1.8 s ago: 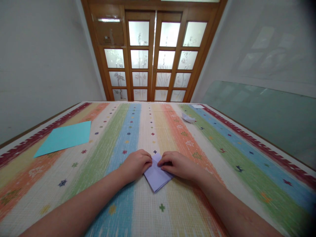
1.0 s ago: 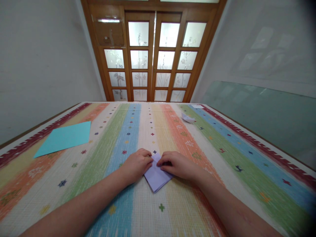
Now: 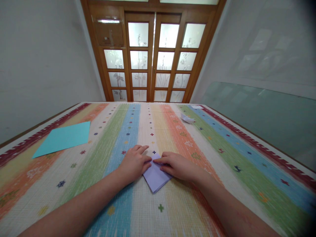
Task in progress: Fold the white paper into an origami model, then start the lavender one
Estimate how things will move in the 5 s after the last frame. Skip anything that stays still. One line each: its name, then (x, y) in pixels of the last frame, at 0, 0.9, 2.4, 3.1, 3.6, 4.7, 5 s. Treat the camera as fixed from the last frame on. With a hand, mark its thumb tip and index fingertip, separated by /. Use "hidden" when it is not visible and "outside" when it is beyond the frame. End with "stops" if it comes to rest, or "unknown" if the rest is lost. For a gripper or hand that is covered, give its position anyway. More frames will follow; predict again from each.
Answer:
left hand: (151, 164)/(153, 161) (151, 164)/(150, 160) (150, 165)/(155, 164) (157, 182)/(158, 175) (154, 176)/(157, 176) (143, 172)/(158, 172) (144, 174)/(157, 176)
right hand: (161, 168)/(153, 163) (173, 173)/(172, 178) (168, 196)/(161, 178) (172, 192)/(163, 177) (170, 189)/(162, 174) (158, 169)/(158, 169) (158, 170)/(158, 170)

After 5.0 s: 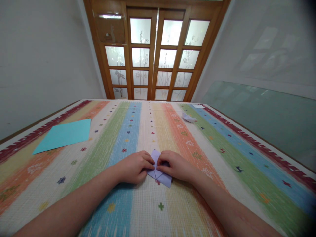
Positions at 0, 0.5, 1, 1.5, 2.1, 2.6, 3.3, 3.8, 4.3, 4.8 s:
lavender origami paper: (159, 171) (159, 171) (158, 173) (154, 169) (152, 166) stops
left hand: (145, 172)/(158, 175) (146, 173)/(158, 173) (150, 172)/(157, 174) (150, 169)/(152, 166) (148, 164)/(150, 161) (147, 161)/(148, 151) (147, 160)/(149, 151) (147, 159)/(146, 148) (147, 158)/(148, 153) (147, 157)/(147, 153)
right hand: (159, 168)/(159, 168) (158, 166)/(158, 167) (162, 173)/(163, 167) (160, 177)/(161, 168) (162, 162)/(156, 161) (158, 166)/(155, 168) stops

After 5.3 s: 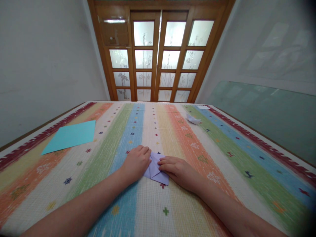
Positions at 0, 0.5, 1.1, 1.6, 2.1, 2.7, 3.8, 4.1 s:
left hand: (151, 160)/(152, 154) (152, 162)/(151, 159) (157, 168)/(157, 162) (157, 168)/(158, 165) (157, 168)/(158, 164) (157, 168)/(158, 162) (154, 160)/(153, 158) (159, 166)/(152, 170)
right hand: (163, 171)/(157, 172) (163, 171)/(157, 173) (163, 171)/(158, 173) (166, 173)/(159, 174) (170, 175)/(162, 176) (174, 165)/(168, 162) (172, 173)/(164, 171) (170, 168)/(165, 166)

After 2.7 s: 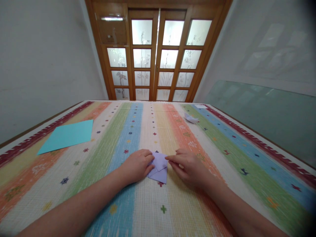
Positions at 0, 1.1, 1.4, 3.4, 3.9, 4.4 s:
lavender origami paper: (159, 168) (155, 167) (157, 171) (160, 178) (158, 177) (156, 176)
left hand: (155, 166)/(156, 161) (152, 158)/(151, 157) (156, 165)/(150, 168) (154, 174)/(161, 175) (155, 173)/(157, 159) (155, 170)/(155, 157)
right hand: (172, 163)/(166, 160) (169, 171)/(162, 169) (167, 166)/(163, 164) unknown

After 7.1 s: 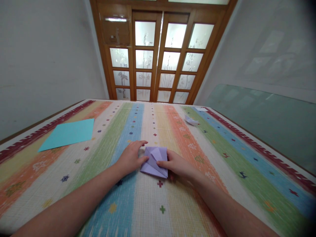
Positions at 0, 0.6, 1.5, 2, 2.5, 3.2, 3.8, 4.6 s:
lavender origami paper: (155, 162) (155, 165) (157, 179) (157, 179) (158, 180) stops
left hand: (147, 157)/(149, 144) (150, 160)/(153, 157) (151, 174)/(156, 180) (149, 179)/(157, 186) (150, 183)/(163, 186) (150, 188)/(163, 187) (147, 193)/(159, 199) (151, 194)/(159, 196)
right hand: (156, 163)/(155, 159) (164, 161)/(157, 152) (160, 168)/(160, 170) stops

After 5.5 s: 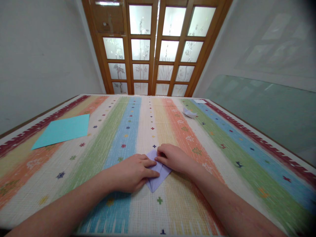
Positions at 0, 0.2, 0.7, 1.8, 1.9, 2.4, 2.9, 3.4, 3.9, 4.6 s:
left hand: (151, 181)/(162, 179) (152, 181)/(163, 177) (153, 182)/(163, 178) (158, 181)/(160, 177) (158, 186)/(159, 178) (155, 199)/(157, 176) (153, 185)/(155, 175) (153, 193)/(157, 177) (152, 167)/(154, 167) (150, 161)/(149, 154)
right hand: (157, 159)/(161, 160) (157, 159)/(161, 159) (160, 171)/(164, 162) (160, 160)/(160, 154) (160, 162)/(159, 153) (157, 159)/(155, 149) (158, 159)/(155, 149) (159, 159)/(155, 149) (157, 154)/(157, 154) (156, 154)/(154, 153)

